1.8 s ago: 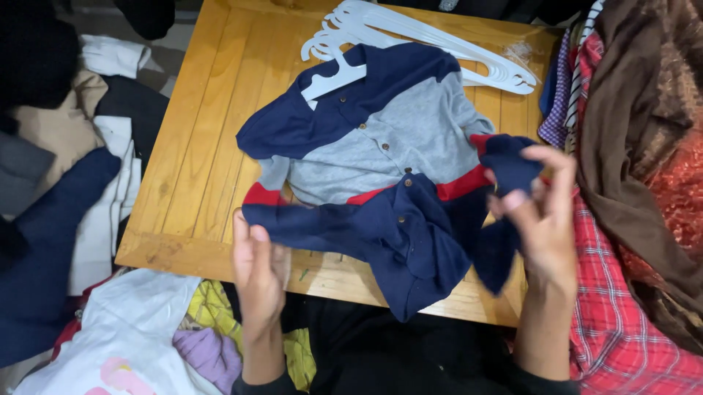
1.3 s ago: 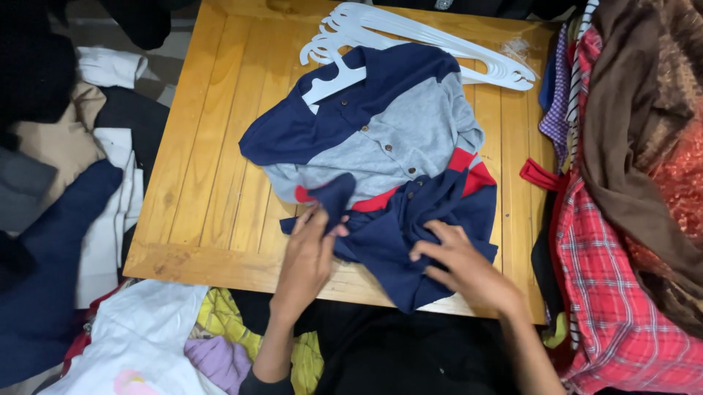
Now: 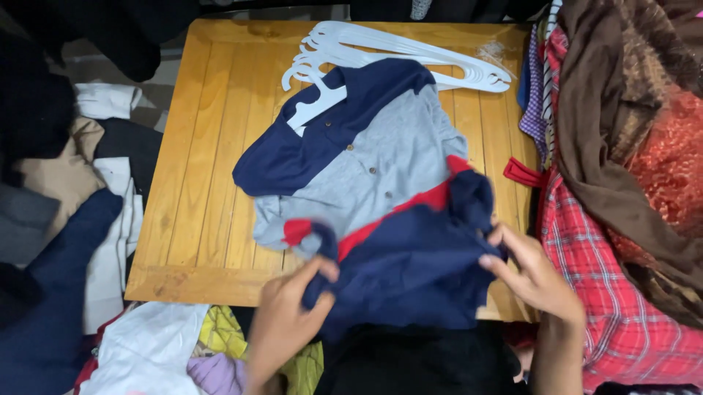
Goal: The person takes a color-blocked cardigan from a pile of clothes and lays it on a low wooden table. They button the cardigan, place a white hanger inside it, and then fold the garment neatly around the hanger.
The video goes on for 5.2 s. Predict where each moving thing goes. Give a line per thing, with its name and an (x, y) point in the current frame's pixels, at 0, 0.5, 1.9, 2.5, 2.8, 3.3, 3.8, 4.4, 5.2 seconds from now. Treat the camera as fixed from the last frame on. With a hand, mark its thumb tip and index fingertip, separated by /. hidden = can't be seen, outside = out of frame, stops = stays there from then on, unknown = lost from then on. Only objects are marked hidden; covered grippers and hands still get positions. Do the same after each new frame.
navy, gray and red cardigan: (379, 203) (369, 203) (375, 204) (389, 220) (415, 228) (573, 264) outside (613, 128) (697, 148)
white plastic hanger: (320, 103) (315, 102) (348, 101) (373, 118) (411, 135) (612, 129) outside outside outside
left hand: (326, 293)/(335, 279) (262, 204)/(248, 160) (273, 146)/(260, 142) (262, 169)/(248, 164) (284, 170)/(271, 168) (450, 161)/(441, 150) outside outside outside
right hand: (482, 257)/(494, 255) (451, 172)/(443, 162) (383, 97)/(384, 70) (521, 98)/(525, 65) (603, 145)/(646, 152) outside outside outside outside

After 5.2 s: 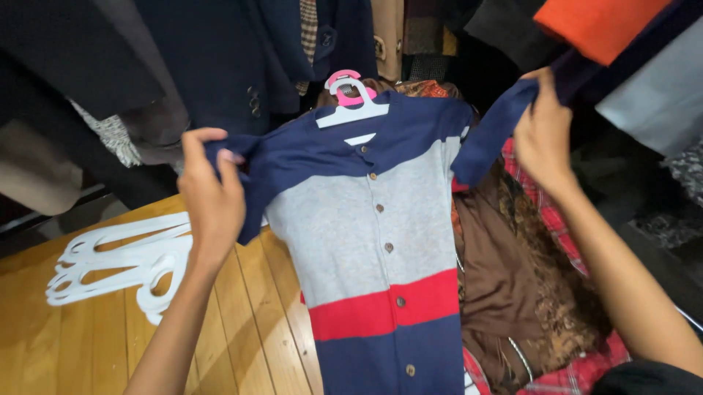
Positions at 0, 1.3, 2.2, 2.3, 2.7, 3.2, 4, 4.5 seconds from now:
navy, gray and red cardigan: (379, 252) (379, 268) (381, 270) (385, 269) (451, 254) (433, 267) (413, 240) (404, 213)
white plastic hanger: (353, 112) (353, 112) (353, 112) (353, 112) (353, 112) (353, 112) (359, 113) (370, 91)
left hand: (218, 155)/(221, 138) (349, 391)/(341, 349) outside/(341, 378) outside/(343, 373) (427, 349)/(467, 333) (364, 374)/(348, 350) (317, 167)/(306, 148) (309, 159)/(283, 121)
right hand: (523, 92)/(521, 82) (453, 311)/(442, 288) (472, 295)/(442, 292) (487, 278)/(445, 281) (616, 176)/(567, 169) (633, 228)/(596, 202) (455, 131)/(447, 95) (472, 113)/(446, 60)

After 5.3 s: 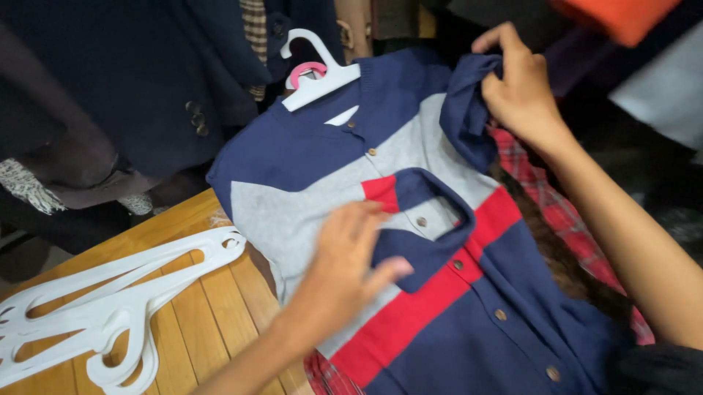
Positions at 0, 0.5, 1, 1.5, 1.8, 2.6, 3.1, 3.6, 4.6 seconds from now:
navy, gray and red cardigan: (417, 236) (440, 289) (434, 283) (433, 281) (445, 290) (430, 269) (424, 264) (429, 274) (441, 290)
left hand: (412, 265)/(392, 215) (372, 330)/(367, 321) outside/(496, 369) outside outside (455, 332)/(434, 281) (446, 344)/(434, 318) (468, 355)/(438, 279) outside/(483, 353)
right hand: (497, 76)/(478, 49) (525, 348)/(468, 259) (541, 272)/(550, 286) (545, 290)/(557, 304) (668, 253)/(664, 256) (498, 206)/(498, 187) (508, 202)/(508, 200) (478, 249)/(475, 224) (599, 249)/(569, 213)

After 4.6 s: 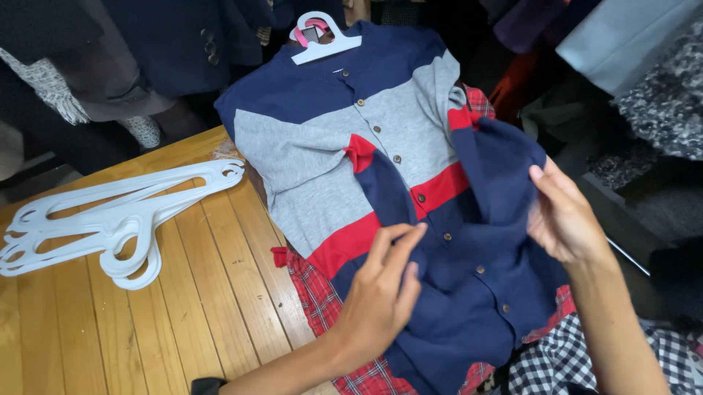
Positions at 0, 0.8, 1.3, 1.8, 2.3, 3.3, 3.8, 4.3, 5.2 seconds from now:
left hand: (415, 266)/(423, 226) (369, 209)/(342, 151) (335, 212)/(343, 205) (387, 201)/(384, 182) (387, 200)/(383, 179) (430, 212)/(451, 206) (444, 281)/(440, 263) (417, 249)/(408, 220) (399, 215)/(402, 205)
right hand: (530, 171)/(514, 146) (413, 249)/(400, 241) (489, 212)/(476, 206) (477, 133)/(471, 136) (581, 82)/(583, 67) (536, 189)/(554, 181) (526, 269)/(489, 264) (451, 203)/(444, 193) (441, 224)/(417, 193)

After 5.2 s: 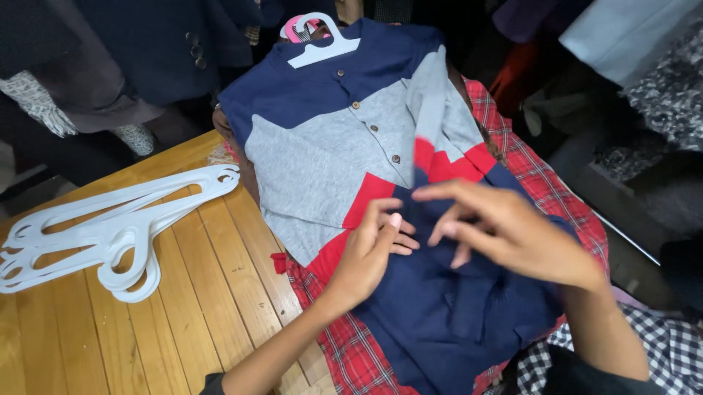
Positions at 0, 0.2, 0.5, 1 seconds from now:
left hand: (397, 219)/(401, 207) (419, 240)/(393, 187) (424, 228)/(430, 209) (333, 185)/(333, 176)
right hand: (440, 230)/(415, 198) (455, 225)/(439, 200) (482, 232)/(473, 204) (440, 157)/(439, 145)

